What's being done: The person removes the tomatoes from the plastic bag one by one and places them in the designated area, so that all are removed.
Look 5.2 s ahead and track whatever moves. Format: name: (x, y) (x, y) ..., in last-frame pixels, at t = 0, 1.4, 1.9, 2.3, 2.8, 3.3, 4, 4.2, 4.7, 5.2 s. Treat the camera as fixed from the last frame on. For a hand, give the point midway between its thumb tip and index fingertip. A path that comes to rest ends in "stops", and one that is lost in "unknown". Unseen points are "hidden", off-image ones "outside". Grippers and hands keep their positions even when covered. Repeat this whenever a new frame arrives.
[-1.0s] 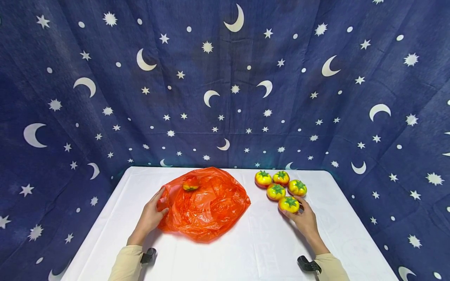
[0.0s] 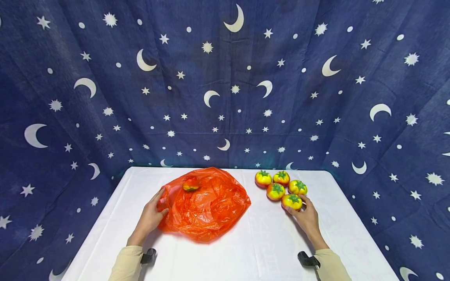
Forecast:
right hand: (297, 202) (298, 196) (277, 195) (266, 197) (249, 195) (230, 198) (204, 196) (199, 194) stops

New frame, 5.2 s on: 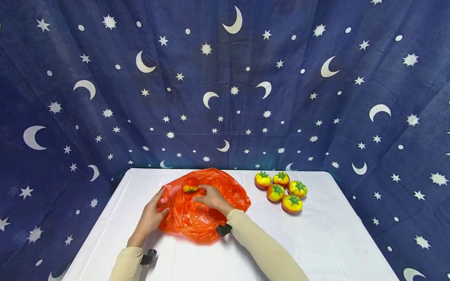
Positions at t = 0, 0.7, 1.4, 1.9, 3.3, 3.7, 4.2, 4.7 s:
yellow-red tomato: (190, 186) (190, 186) (191, 184) (192, 185) (196, 187) (198, 187) (202, 187) (212, 188)
right hand: (196, 194) (198, 188) (193, 186) (194, 184) (197, 186) (197, 186) (201, 186) (211, 187)

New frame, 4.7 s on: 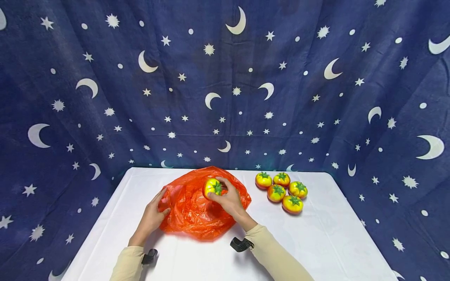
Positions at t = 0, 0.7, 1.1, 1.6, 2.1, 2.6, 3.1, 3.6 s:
yellow-red tomato: (213, 188) (232, 191) (242, 193) (251, 194) (257, 197) stops
right hand: (212, 187) (232, 190) (242, 191) (252, 192) (257, 195) (257, 198) stops

